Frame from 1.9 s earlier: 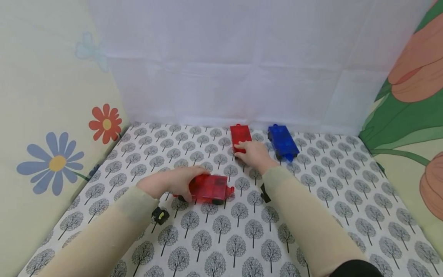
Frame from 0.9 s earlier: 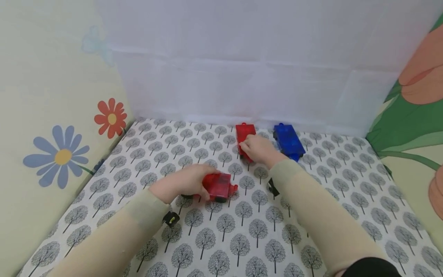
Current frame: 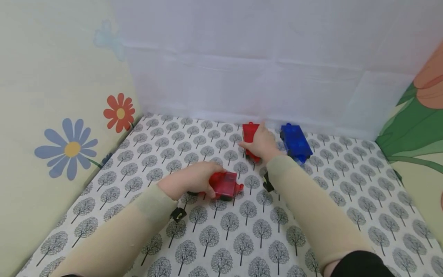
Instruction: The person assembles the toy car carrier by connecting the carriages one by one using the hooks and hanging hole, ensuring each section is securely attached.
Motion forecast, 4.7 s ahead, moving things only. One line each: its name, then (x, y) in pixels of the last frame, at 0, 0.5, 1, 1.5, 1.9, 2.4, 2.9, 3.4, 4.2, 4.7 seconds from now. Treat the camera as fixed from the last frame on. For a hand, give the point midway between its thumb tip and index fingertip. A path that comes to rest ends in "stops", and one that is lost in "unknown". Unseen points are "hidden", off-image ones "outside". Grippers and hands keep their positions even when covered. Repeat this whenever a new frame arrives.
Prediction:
red toy carriage: (253, 140) (252, 140) (253, 138) (257, 144) (266, 151) (272, 168) (269, 182) (269, 187) (269, 190) (270, 192)
right hand: (237, 131) (239, 134) (237, 133) (237, 141) (250, 149) (257, 166) (254, 180) (251, 187) (254, 188) (255, 191)

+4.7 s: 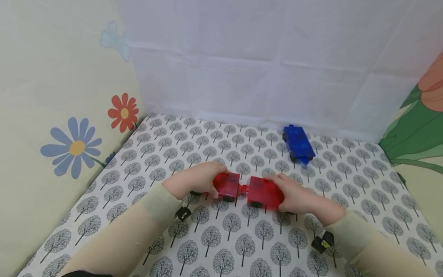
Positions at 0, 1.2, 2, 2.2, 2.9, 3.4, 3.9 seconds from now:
left hand: (210, 184) (209, 182) (258, 187) (261, 193) stops
right hand: (257, 191) (261, 191) (261, 192) (261, 192) (261, 192) (266, 173) (292, 127)

